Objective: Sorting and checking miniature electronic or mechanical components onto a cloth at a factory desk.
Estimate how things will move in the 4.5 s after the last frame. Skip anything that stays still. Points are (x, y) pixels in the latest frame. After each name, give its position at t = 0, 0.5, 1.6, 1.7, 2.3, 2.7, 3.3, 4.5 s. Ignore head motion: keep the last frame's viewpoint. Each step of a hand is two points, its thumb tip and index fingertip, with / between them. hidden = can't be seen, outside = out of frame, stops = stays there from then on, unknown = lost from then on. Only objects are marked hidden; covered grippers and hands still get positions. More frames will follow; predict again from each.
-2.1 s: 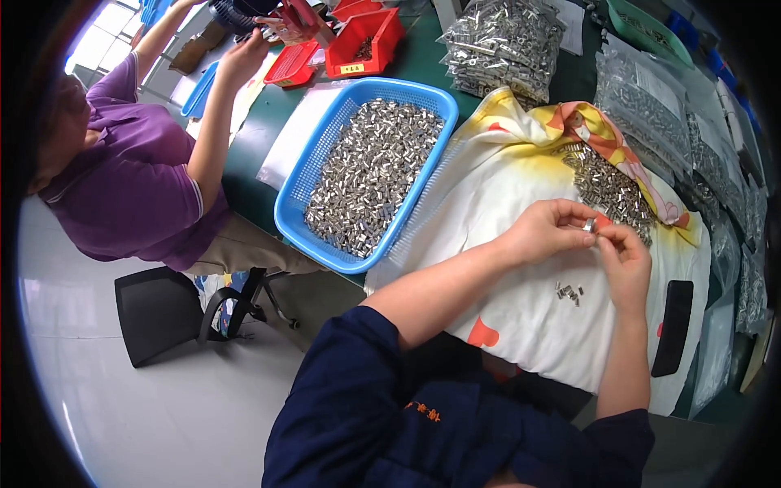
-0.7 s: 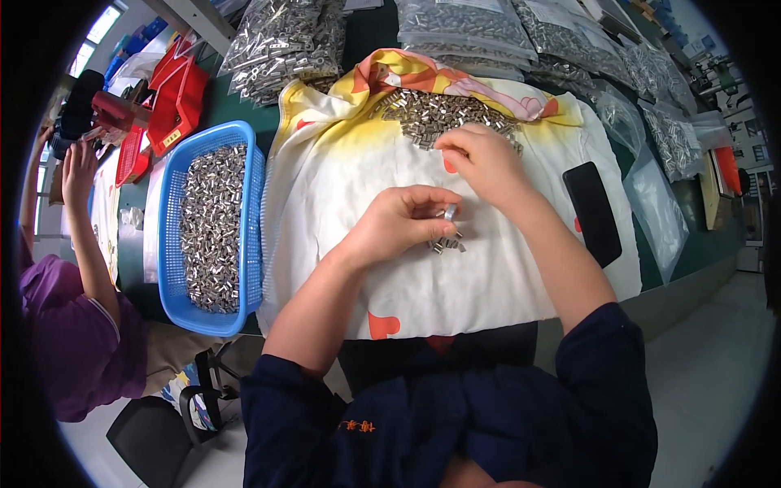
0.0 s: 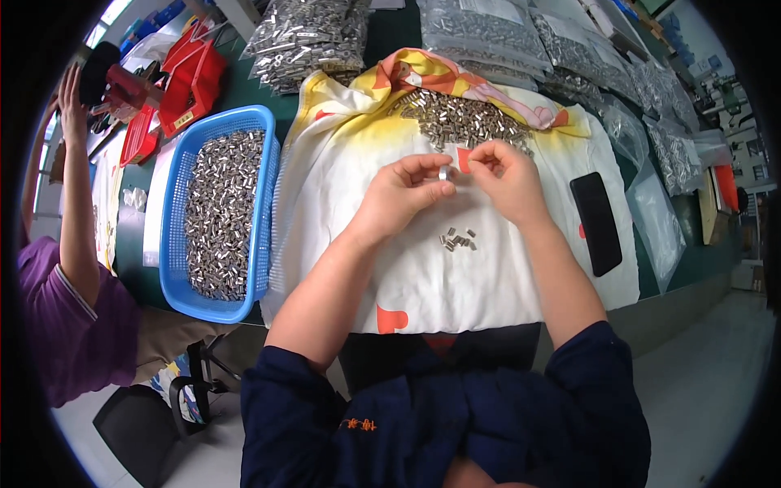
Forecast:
silver ring gauge: (443, 174) (444, 177) (451, 186) (449, 184) (445, 182) (447, 183) (459, 182) hidden
left hand: (449, 192)/(451, 167) (448, 193)/(447, 166) (457, 205)/(462, 182) (455, 200)/(459, 178) (450, 197)/(450, 173) (452, 196)/(452, 173) (463, 197)/(461, 176) (494, 241)/(499, 213)
right hand: (473, 166)/(473, 163) (461, 183)/(460, 176) (470, 173)/(466, 167) (475, 177)/(469, 171) (463, 189)/(462, 184) (463, 189)/(461, 183) (473, 190)/(471, 185) (500, 147)/(497, 139)

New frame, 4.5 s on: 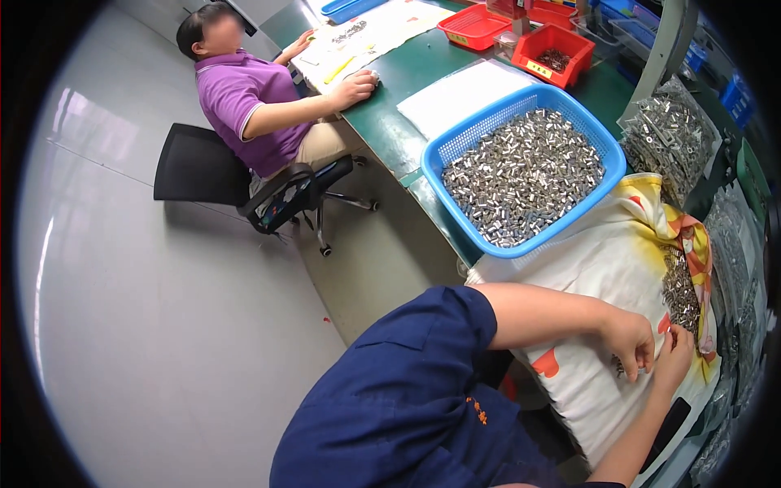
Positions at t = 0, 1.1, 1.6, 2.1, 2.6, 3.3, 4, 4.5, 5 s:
left hand: (628, 382)/(642, 370) (638, 368)/(651, 357) stops
right hand: (671, 333)/(674, 327) (665, 335)/(667, 333) (652, 334)/(656, 330) stops

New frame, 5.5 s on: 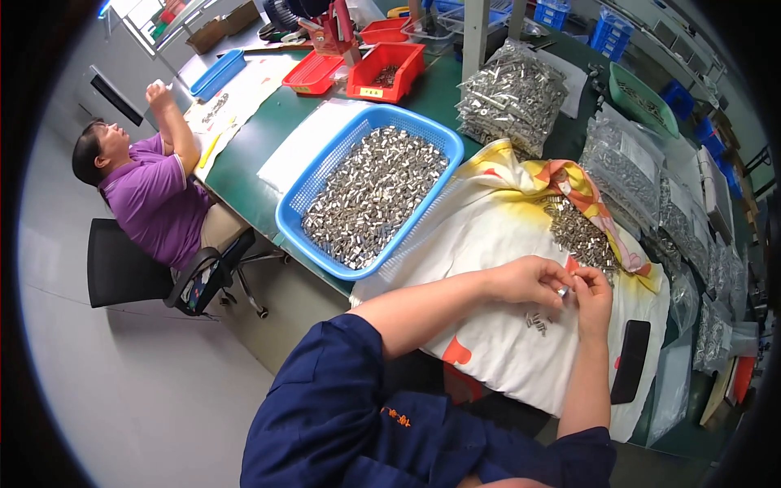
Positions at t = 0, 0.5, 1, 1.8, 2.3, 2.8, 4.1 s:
silver ring gauge: (563, 292) (559, 274) (556, 278) (562, 295) (548, 323) (549, 317) (552, 271)
left hand: (555, 303)/(569, 285) (555, 287)/(561, 266) (552, 287)/(560, 272) (553, 307)/(562, 290) (540, 333)/(556, 322) (540, 327)/(556, 317) (554, 284)/(558, 268)
right hand: (572, 278)/(574, 271) (562, 284)/(564, 278) (563, 287)/(564, 282) (578, 275)/(574, 276) (564, 252)/(563, 248) (557, 255)/(557, 249) (559, 283)/(563, 277)

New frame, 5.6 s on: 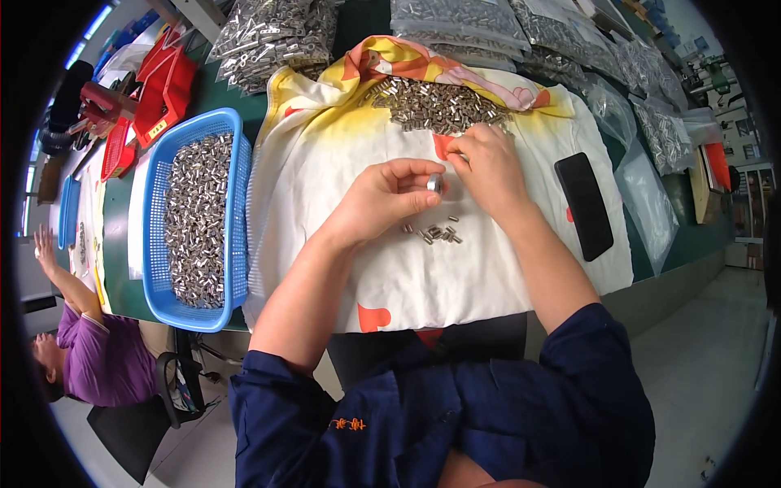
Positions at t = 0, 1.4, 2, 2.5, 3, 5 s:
silver ring gauge: (433, 183) (426, 173) (438, 194) (438, 190) (434, 183) (415, 161)
small metal sleeve: (464, 157) (434, 170) hidden hidden hidden hidden
left hand: (434, 196)/(439, 170) (432, 189)/(432, 164) (440, 212)/(446, 186) (438, 209)/(446, 180) (435, 198)/(442, 173) (420, 174)/(420, 151)
right hand: (455, 154)/(456, 152) (447, 167)/(444, 160) (470, 157)/(471, 153) stops

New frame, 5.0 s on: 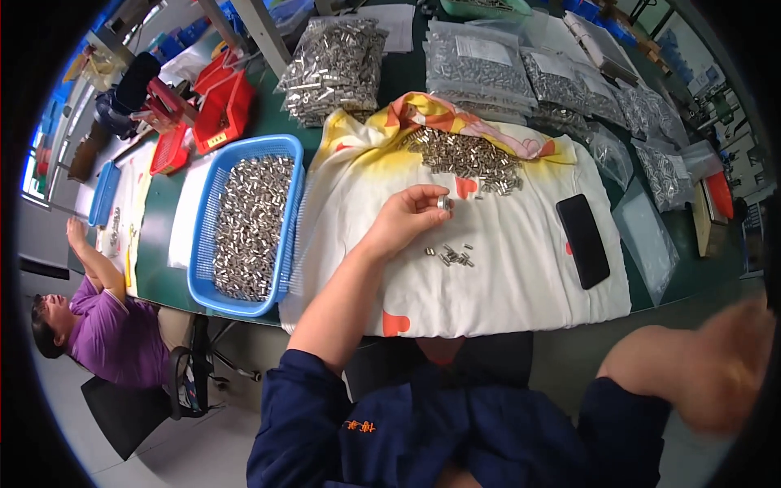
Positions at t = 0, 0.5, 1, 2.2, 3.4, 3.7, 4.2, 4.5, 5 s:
silver ring gauge: (442, 201) (454, 216) (444, 204) (451, 212) (446, 206) (449, 209) (446, 209) (453, 216) (455, 225)
small metal sleeve: (478, 198) (476, 201) (459, 202) hidden hidden hidden hidden hidden hidden
left hand: (445, 212)/(446, 193) (456, 228)/(459, 206) (445, 214)/(447, 192) (455, 224)/(454, 204) (450, 217)/(450, 197) (452, 221)/(451, 200) (450, 220)/(449, 200) (457, 227)/(458, 208) (459, 239)/(463, 220)

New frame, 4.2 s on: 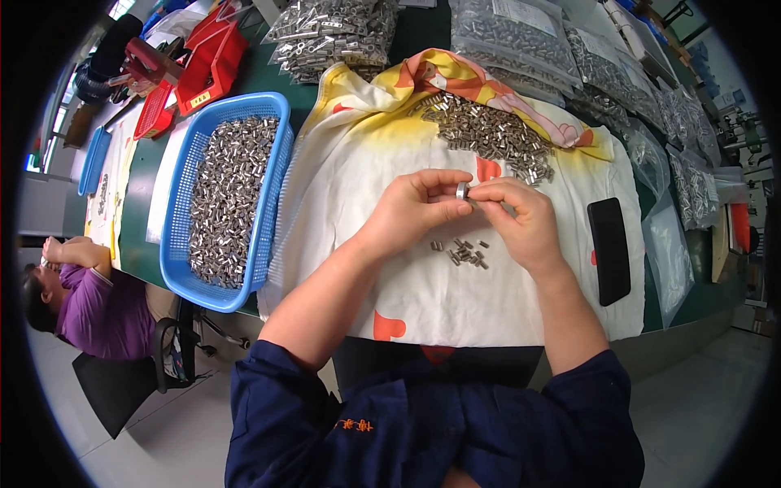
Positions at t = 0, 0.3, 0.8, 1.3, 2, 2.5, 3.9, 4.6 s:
silver ring gauge: (461, 192) (469, 200) (471, 213) (467, 204) (467, 202) (468, 208) (465, 195) (472, 215)
left hand: (466, 206)/(466, 180) (473, 215)/(475, 191) (474, 231)/(481, 207) (471, 223)/(476, 196) (470, 218)/(467, 193) (470, 224)/(473, 197) (469, 215)/(471, 184) (475, 232)/(478, 204)
right hand: (483, 200)/(480, 196) (485, 201)/(482, 192) (524, 181)/(520, 175) (502, 185)/(503, 179) (481, 207)/(484, 204) (498, 188)/(498, 178) (481, 205)/(479, 198) (520, 174)/(520, 166)

